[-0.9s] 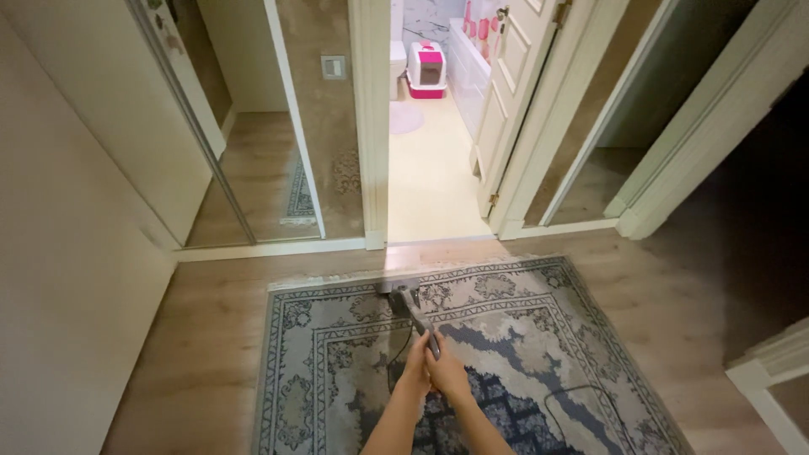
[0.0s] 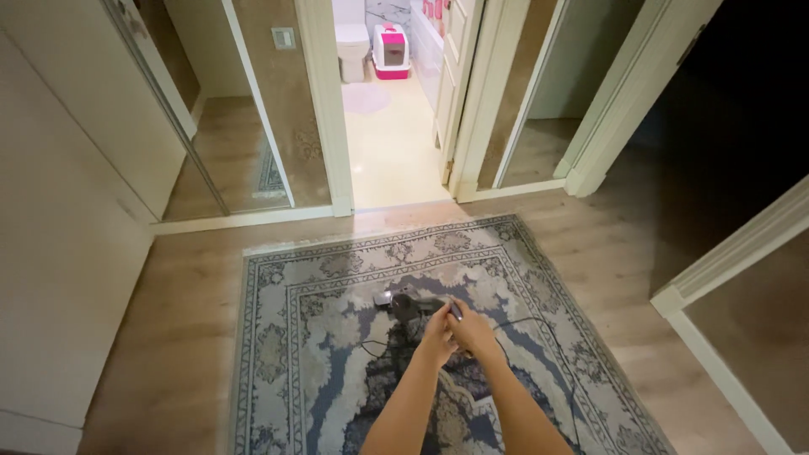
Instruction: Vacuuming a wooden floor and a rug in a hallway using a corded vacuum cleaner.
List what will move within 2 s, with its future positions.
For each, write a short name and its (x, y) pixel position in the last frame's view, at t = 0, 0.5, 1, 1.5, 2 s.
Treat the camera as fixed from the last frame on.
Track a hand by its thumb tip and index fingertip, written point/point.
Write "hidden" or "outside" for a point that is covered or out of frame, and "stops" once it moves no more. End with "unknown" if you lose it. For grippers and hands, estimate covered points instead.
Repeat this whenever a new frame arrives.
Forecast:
grey corded stick vacuum cleaner: (412, 307) (425, 306) (423, 264) (418, 239) (418, 241)
left hand: (447, 304)/(457, 309) (453, 313)/(464, 320) (450, 281)/(460, 290) (442, 260)/(446, 268) (449, 265)/(449, 270)
right hand: (446, 316)/(453, 298) (450, 327)/(461, 314) (445, 295)/(451, 282) (436, 279)/(446, 266) (443, 280)/(454, 268)

